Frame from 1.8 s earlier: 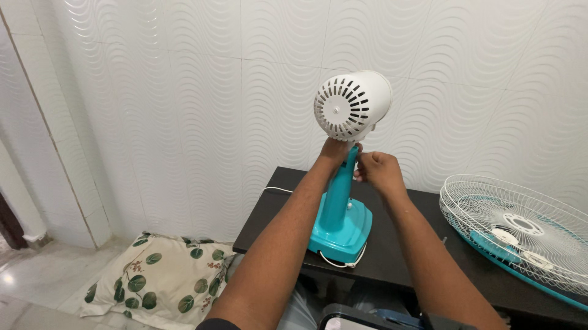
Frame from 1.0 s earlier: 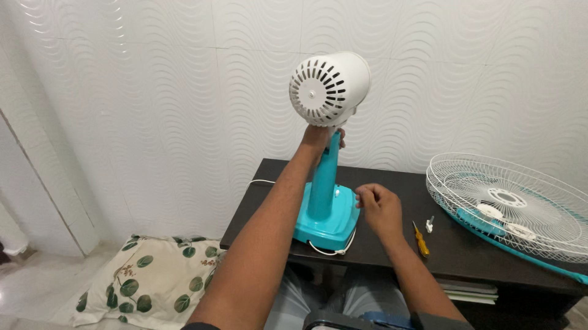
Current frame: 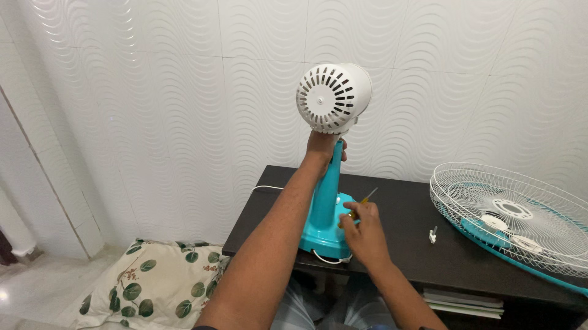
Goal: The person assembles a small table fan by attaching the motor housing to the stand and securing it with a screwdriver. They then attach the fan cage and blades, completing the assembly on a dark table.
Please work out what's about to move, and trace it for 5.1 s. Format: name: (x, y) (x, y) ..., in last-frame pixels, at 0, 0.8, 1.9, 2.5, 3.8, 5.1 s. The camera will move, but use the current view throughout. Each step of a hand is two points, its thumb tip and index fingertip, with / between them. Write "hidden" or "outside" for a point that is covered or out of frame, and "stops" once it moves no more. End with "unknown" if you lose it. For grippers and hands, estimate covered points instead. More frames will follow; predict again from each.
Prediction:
teal and white table fan body: (332, 167) (340, 167) (349, 165) (352, 166) (362, 172) (362, 173)
yellow screwdriver: (361, 204) hidden hidden hidden (392, 173) (388, 175)
left hand: (337, 129)/(342, 136) (340, 131)/(341, 141) (350, 131)/(344, 135) (362, 139)/(351, 136) (369, 139)/(364, 141) (370, 142)/(365, 143)
right hand: (344, 217)/(348, 207) (309, 203)/(333, 197) (334, 215)/(339, 194) (341, 218)/(343, 189) (389, 178)/(397, 167) (384, 183)/(398, 168)

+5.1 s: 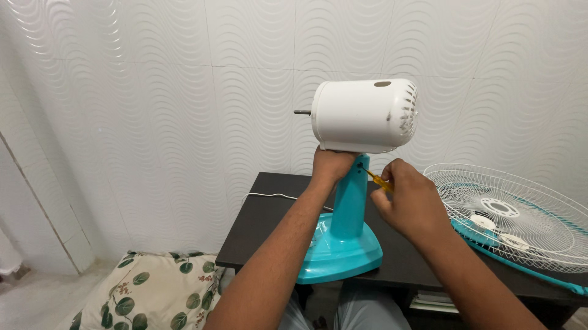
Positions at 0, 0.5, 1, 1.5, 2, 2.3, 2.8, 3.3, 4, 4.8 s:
yellow screwdriver: (380, 182) (379, 174) (379, 178) (383, 177) (378, 172) (377, 172) (380, 170) (383, 172) (379, 175) (373, 171)
right hand: (376, 190)/(389, 174) (388, 164)/(394, 168) (376, 188)/(387, 173) (381, 190)/(392, 173) (375, 172)/(389, 172) (376, 173)/(389, 179) (380, 177)/(386, 169) (382, 182)/(392, 167) (378, 181)/(392, 184) (376, 173)/(387, 180)

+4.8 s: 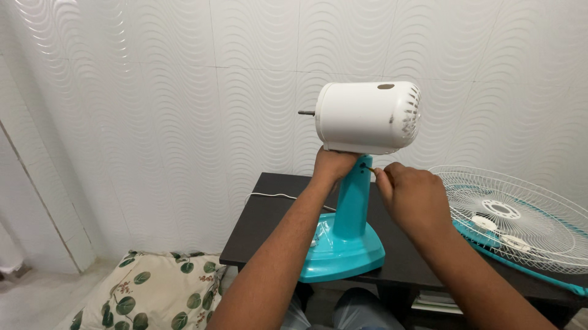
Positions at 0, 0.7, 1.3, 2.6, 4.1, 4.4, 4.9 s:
right hand: (376, 173)/(387, 180) (369, 180)/(384, 167) (375, 182)/(387, 166) (379, 181)/(386, 171) (378, 183)/(387, 174) (387, 196)/(379, 172) (380, 186)/(385, 177)

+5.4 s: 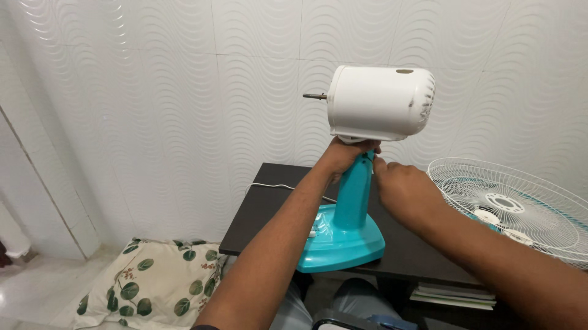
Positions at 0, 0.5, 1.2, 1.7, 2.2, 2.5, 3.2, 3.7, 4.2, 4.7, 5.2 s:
teal and white table fan body: (357, 172) (357, 174) (357, 173) (352, 163) (351, 163) (350, 164) (348, 164) (349, 164) (349, 165) (352, 162) (352, 159)
yellow screwdriver: (373, 160) (375, 164) (381, 165) (377, 175) (375, 167) (365, 166) (365, 167) (363, 167) (363, 169) (378, 174) (374, 167)
left hand: (376, 143)/(376, 144) (376, 144)/(375, 147) (375, 142)/(376, 144) (367, 132)/(368, 136) (364, 133)/(366, 137) (364, 134)/(366, 137) (365, 134)/(366, 140) (366, 135)/(366, 141) (367, 135)/(367, 138) (359, 125)/(363, 133) (349, 122)/(361, 143)
right hand: (387, 183)/(383, 162) (379, 164)/(368, 169) (387, 170)/(383, 161) (374, 183)/(375, 169) (372, 175)/(372, 161) (368, 177)/(367, 157) (357, 172)/(363, 158) (358, 170)/(361, 159) (357, 174)/(361, 160) (372, 171)/(371, 162) (368, 167)/(369, 154)

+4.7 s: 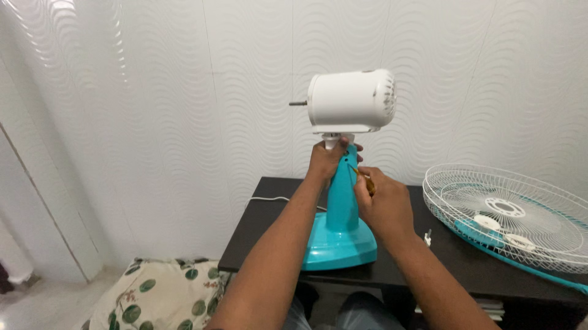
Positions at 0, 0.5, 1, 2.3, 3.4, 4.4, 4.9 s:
yellow screwdriver: (366, 181) (362, 174) (361, 165) (350, 170) (360, 168) (350, 166) (349, 173)
left hand: (347, 135)/(353, 143) (338, 133)/(352, 152) stops
right hand: (360, 178)/(359, 170) (356, 174)/(357, 162) (354, 167)/(357, 158) (344, 172)/(348, 160) (352, 165)/(354, 162) (345, 167)/(349, 159) (343, 173)/(346, 159)

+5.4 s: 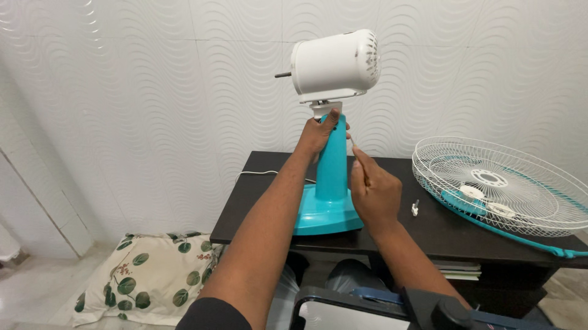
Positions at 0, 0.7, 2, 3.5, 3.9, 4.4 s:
yellow screwdriver: (358, 158) (388, 202) (391, 212) hidden hidden hidden
white knob screw: (415, 208) (415, 208) (411, 208) (343, 128) (338, 126) (330, 126)
left hand: (335, 111)/(342, 125) (333, 109)/(339, 123) (331, 109)/(342, 129) (332, 110)/(344, 131) (332, 114)/(341, 134) (333, 114)/(337, 138)
right hand: (357, 163)/(355, 148) (387, 211)/(388, 206) (409, 213)/(415, 198) (342, 142)/(352, 133) (343, 140)/(350, 132) (338, 141)/(346, 133)

